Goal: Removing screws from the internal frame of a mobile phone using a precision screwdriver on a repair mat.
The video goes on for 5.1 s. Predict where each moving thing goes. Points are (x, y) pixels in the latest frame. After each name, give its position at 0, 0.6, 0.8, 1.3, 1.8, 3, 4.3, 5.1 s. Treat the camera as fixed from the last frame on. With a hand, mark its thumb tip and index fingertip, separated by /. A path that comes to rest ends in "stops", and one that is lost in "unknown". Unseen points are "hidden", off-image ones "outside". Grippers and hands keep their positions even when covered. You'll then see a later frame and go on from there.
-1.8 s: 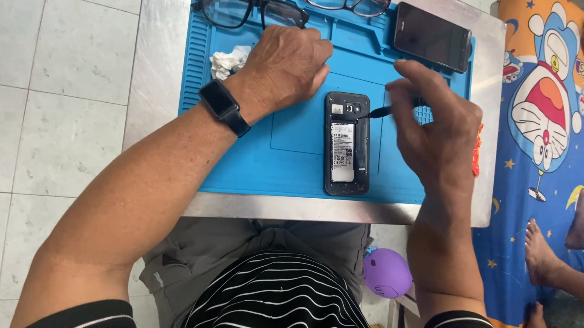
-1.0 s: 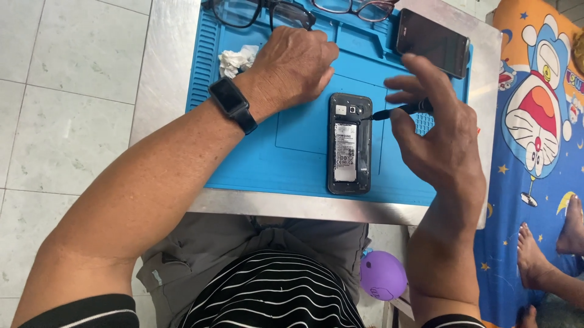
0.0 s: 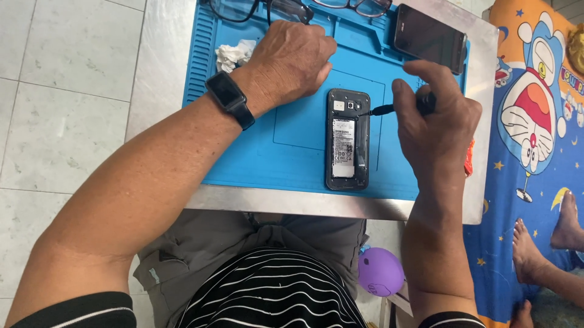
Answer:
right hand: (398, 81)/(405, 72) (407, 94)/(407, 74) (398, 102)/(399, 67) (393, 97)/(401, 66) (396, 105)/(409, 95) (403, 93)/(401, 75) (392, 92)/(404, 77) (398, 103)/(398, 71)

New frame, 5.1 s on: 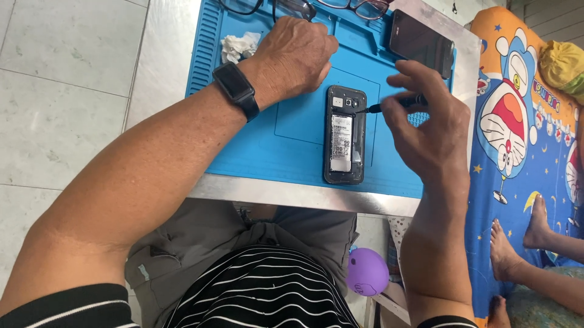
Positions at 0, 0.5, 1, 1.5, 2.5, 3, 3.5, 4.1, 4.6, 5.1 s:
black precision screwdriver: (389, 106) (390, 105) (390, 105) (387, 107) (398, 111) (402, 128) (403, 131) (401, 131) (403, 126) (401, 126)
left hand: (326, 61)/(324, 52) (326, 60)/(324, 52) (326, 59)/(322, 54) (326, 60)/(322, 53) (320, 64)/(311, 62) stops
right hand: (396, 99)/(399, 68) (400, 105)/(397, 64) (395, 97)/(400, 70) (390, 95)/(398, 69) (401, 93)/(413, 81) (408, 110)/(419, 97) (407, 113)/(418, 99) (407, 115)/(415, 99) (398, 114)/(405, 90) (408, 134)/(402, 89)

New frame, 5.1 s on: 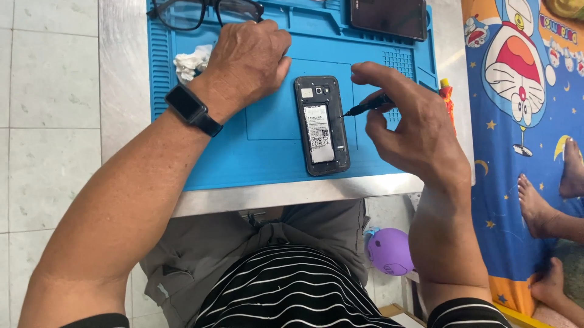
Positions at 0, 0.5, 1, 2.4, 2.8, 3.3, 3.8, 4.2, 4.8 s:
left hand: (284, 58)/(273, 55) (289, 58)/(280, 50) stops
right hand: (378, 113)/(358, 69) (363, 94)/(363, 72) (369, 94)/(370, 74) (371, 96)/(369, 67) (374, 95)/(365, 70) (370, 105)/(365, 70) (373, 98)/(374, 73) (373, 89)/(380, 80) (377, 113)/(361, 83)

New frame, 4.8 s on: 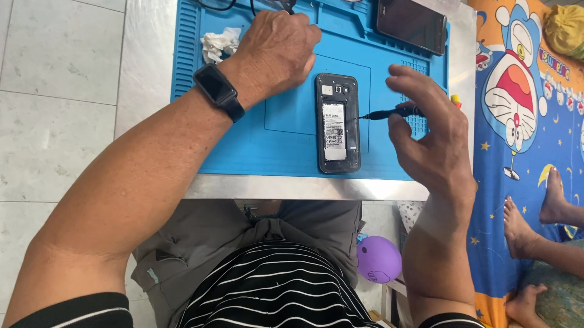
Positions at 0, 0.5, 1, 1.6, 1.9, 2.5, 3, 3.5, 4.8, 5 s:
black precision screwdriver: (388, 114) (391, 114) (389, 114) (389, 113) (390, 114) (392, 126) (390, 130) (388, 130) stops
right hand: (400, 117)/(389, 85) (394, 101)/(397, 86) (394, 97)/(395, 86) (397, 116)/(396, 71) (395, 108)/(403, 75) (403, 108)/(400, 99) (401, 115)/(400, 105) (396, 116)/(394, 106) (388, 116)/(395, 93) (388, 121)/(392, 100)

